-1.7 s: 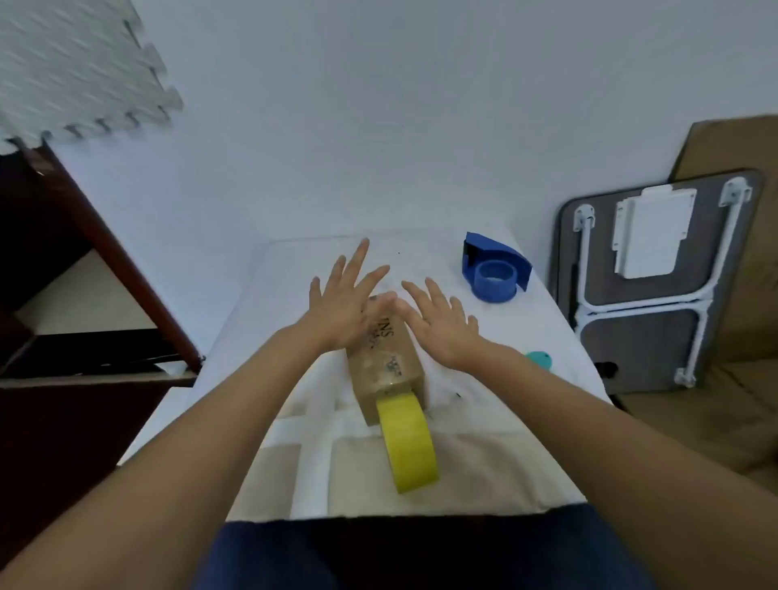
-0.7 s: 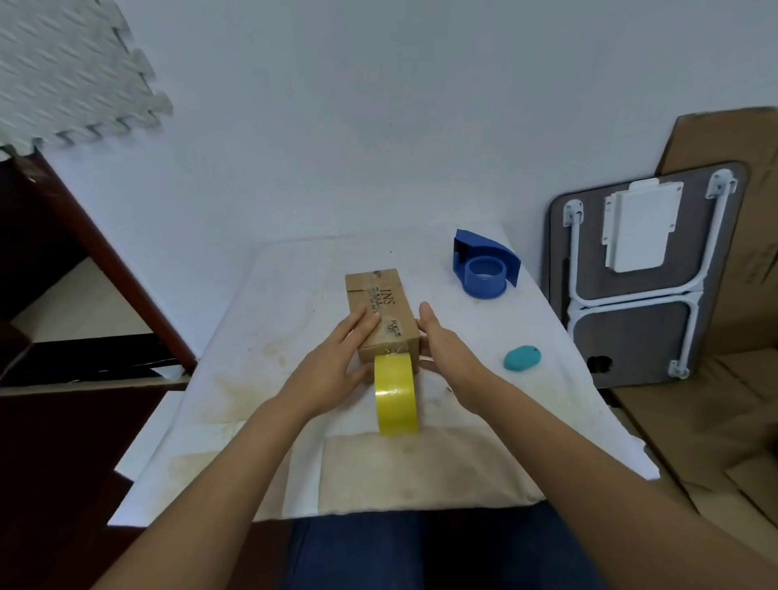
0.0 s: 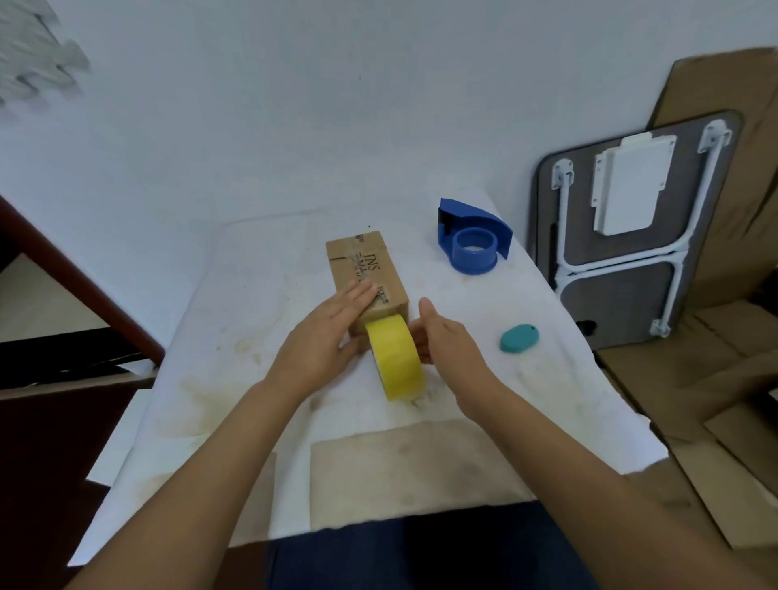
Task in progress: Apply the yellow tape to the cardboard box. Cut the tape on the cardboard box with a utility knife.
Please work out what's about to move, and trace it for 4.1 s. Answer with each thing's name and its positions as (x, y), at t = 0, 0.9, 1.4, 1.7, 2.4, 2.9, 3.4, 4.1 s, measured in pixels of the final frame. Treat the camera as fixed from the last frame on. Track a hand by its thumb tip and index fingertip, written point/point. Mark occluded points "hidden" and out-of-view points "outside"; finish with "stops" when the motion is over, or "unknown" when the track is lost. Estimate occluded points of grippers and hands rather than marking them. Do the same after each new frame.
yellow tape roll: (395, 356) (397, 383) (392, 384) (385, 384) (393, 369) stops
small teal utility knife: (519, 338) (519, 338) (519, 338) (519, 338) (516, 337) (457, 304) (433, 297) (397, 290)
left hand: (360, 339)/(371, 284) (358, 334)/(371, 283) (379, 300)/(378, 286) (381, 310)/(377, 287) (381, 320)/(376, 293) (379, 321)/(375, 293) (377, 321)/(377, 288) (374, 314)/(380, 283)
right hand: (421, 298)/(398, 332) (386, 343)/(372, 363) (382, 341)/(371, 356) (387, 338)/(365, 362) (518, 345)/(507, 324) (457, 304)/(443, 306) (428, 289)/(418, 305) (390, 284)/(388, 288)

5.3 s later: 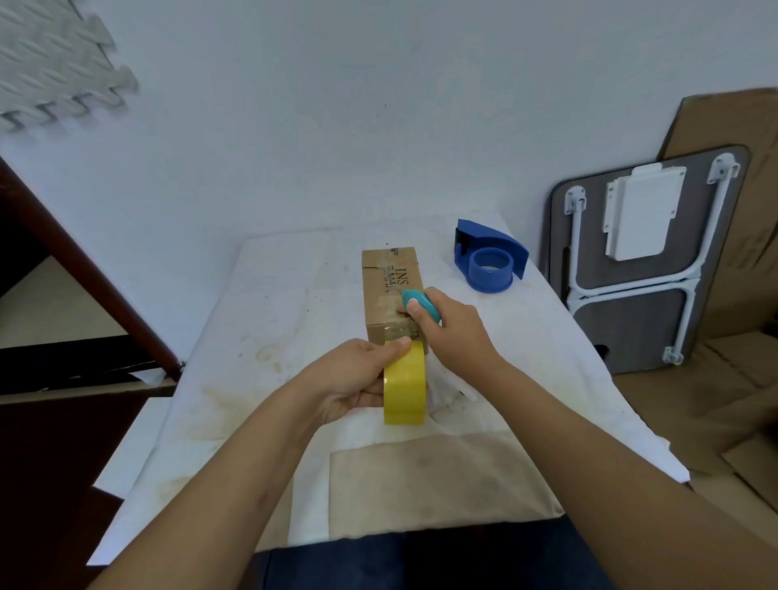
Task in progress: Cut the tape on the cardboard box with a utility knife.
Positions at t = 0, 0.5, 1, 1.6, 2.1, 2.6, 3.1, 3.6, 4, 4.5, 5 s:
yellow tape roll: (405, 382) (396, 386) (393, 397) (407, 397) (396, 401) (396, 403) (398, 401) (396, 399) (390, 398) (388, 410) (388, 411)
small teal utility knife: (421, 305) (420, 306) (420, 304) (420, 296) (415, 308) (407, 335) (401, 338) (405, 338) (419, 334) (483, 338) (415, 299)
left hand: (411, 339)/(418, 364) (409, 341)/(409, 366) (410, 343)/(406, 363) (401, 353)/(409, 362) (401, 356)/(413, 357) (404, 354)/(414, 359) (406, 355)/(413, 354) (403, 351)/(411, 352) (400, 355)/(407, 355) (403, 361)/(408, 367) (409, 366)/(409, 372)
right hand: (411, 298)/(415, 310) (410, 299)/(414, 308) (410, 295)/(410, 301) (411, 288)/(410, 305) (403, 310)/(409, 315) (401, 337)/(408, 336) (399, 340)/(404, 337) (416, 337)/(412, 324) (422, 335)/(436, 331) (485, 342)/(490, 353) (410, 295)/(405, 309)

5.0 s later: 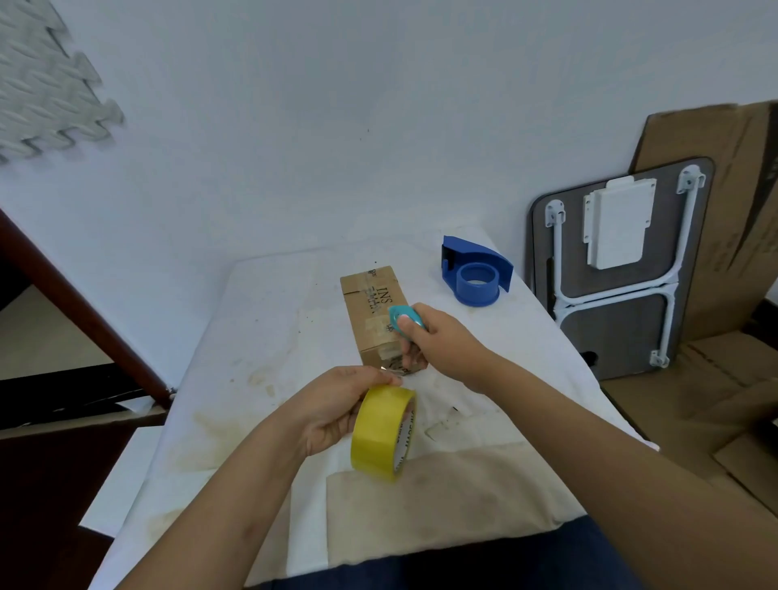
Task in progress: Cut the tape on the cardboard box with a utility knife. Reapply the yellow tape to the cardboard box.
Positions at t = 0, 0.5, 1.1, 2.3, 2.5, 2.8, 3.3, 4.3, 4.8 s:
small cardboard box: (376, 315) (376, 315) (376, 315) (389, 315) (391, 313) (396, 317) (397, 312) stops
yellow tape roll: (383, 431) (374, 410) (517, 384) (550, 397) (538, 370) (536, 351) (522, 353) stops
small teal utility knife: (405, 319) (416, 327) (501, 342) (518, 345) (521, 343) (473, 349) (441, 289) (438, 298) (437, 298)
left hand: (402, 384)/(403, 390) (377, 360)/(391, 364) (473, 352)/(477, 339) (435, 337)/(438, 309) (424, 342)/(433, 313) (390, 353)/(414, 326) (424, 329)/(423, 325) (423, 362)/(415, 326) (426, 350)/(416, 319)
right hand: (400, 314)/(396, 328) (413, 322)/(399, 328) (496, 341)/(489, 349) (514, 343)/(520, 360) (519, 344)/(527, 350) (475, 351)/(480, 354) (436, 290)/(434, 303) (433, 298)/(436, 314) (435, 298)/(438, 313)

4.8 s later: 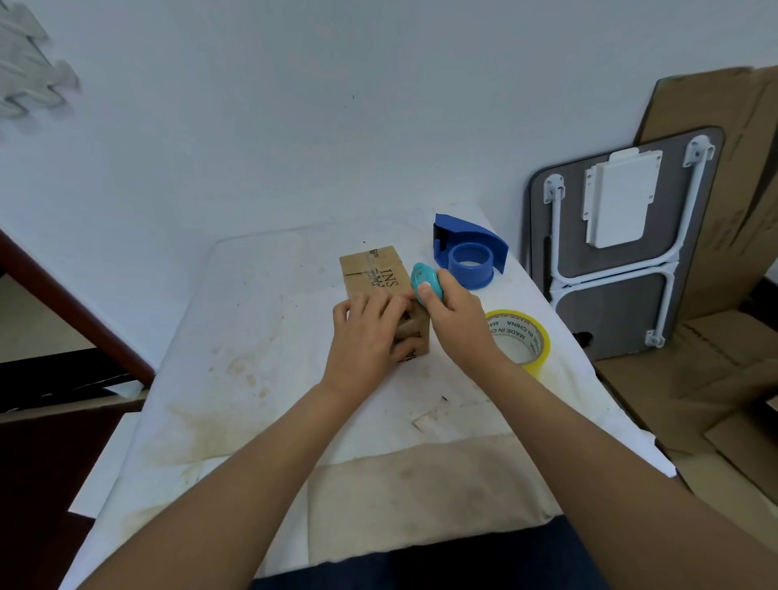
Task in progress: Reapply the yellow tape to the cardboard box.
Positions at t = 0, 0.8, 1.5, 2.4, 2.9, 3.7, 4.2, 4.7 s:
yellow tape roll: (514, 343) (514, 343) (514, 343) (486, 342) (463, 351) (473, 392) (487, 421) (489, 422)
small teal utility knife: (425, 282) (425, 281) (476, 277) (513, 343) (501, 372) (508, 394) (502, 375) (500, 370)
left hand: (414, 337)/(404, 304) (397, 355)/(407, 307) (411, 356)/(406, 314) (422, 300)/(429, 282) (396, 286)/(426, 298) (433, 332)/(435, 341) (460, 350)/(457, 353) (475, 344)/(471, 343)
right hand: (423, 282)/(426, 298) (423, 280)/(425, 298) (468, 280)/(460, 267) (484, 346)/(479, 343) (465, 369)/(460, 361) (473, 393)/(466, 386) (468, 377)/(458, 357) (464, 359)/(466, 342)

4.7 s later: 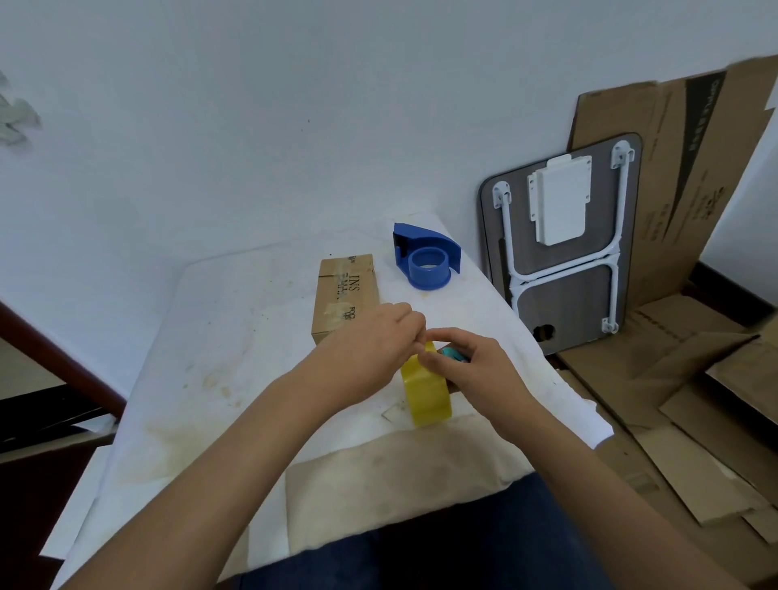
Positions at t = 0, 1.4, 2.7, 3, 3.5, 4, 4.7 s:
yellow tape roll: (425, 387) (429, 385) (429, 390) (429, 389) (431, 391) (425, 385) (424, 358)
left hand: (426, 333)/(424, 333) (428, 352)/(409, 329) (407, 340)/(419, 333) (410, 341)/(419, 332) (416, 349)/(421, 340) (410, 341)/(415, 342) (412, 347)/(414, 342)
right hand: (419, 348)/(419, 332) (432, 332)/(428, 341) (425, 337)/(422, 347) (424, 339)/(422, 347) (430, 340)/(425, 345) (421, 349)/(430, 321) (420, 340)/(435, 318)

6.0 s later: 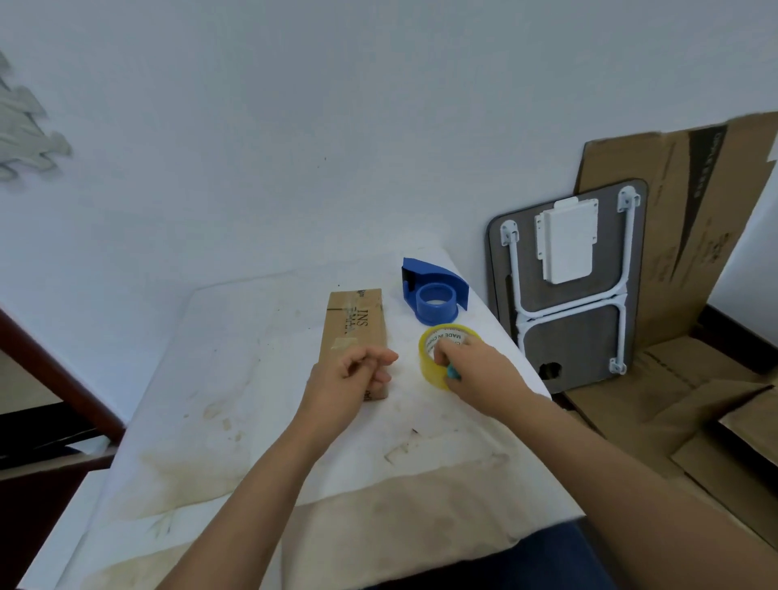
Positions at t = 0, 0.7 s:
small teal utility knife: (452, 371) (444, 346)
left hand: (369, 357)/(392, 359) (347, 354)/(372, 352)
right hand: (451, 371)/(444, 360) (450, 342)/(437, 328)

